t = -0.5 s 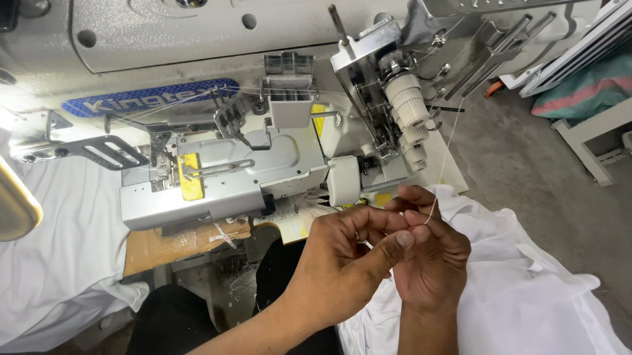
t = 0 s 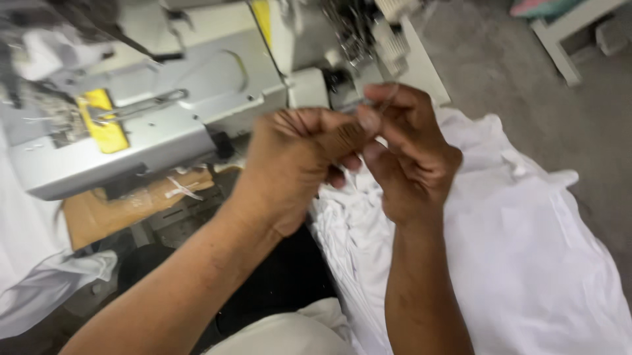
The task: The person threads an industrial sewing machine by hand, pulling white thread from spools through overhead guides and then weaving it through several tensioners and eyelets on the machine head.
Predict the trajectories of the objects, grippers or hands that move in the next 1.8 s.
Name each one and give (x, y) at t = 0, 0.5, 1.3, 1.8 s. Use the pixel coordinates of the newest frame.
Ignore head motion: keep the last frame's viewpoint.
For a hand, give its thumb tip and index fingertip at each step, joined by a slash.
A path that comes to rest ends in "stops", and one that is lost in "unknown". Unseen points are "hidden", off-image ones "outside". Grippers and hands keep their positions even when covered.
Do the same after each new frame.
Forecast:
white thread: (391, 99) (445, 111) (421, 90) hidden
left hand: (375, 122)/(372, 139) (377, 121)/(371, 149) (401, 161)/(392, 174) (388, 177)/(374, 184)
right hand: (368, 142)/(369, 110) (375, 146)/(369, 114) (404, 141)/(395, 138) (470, 35)/(462, 51)

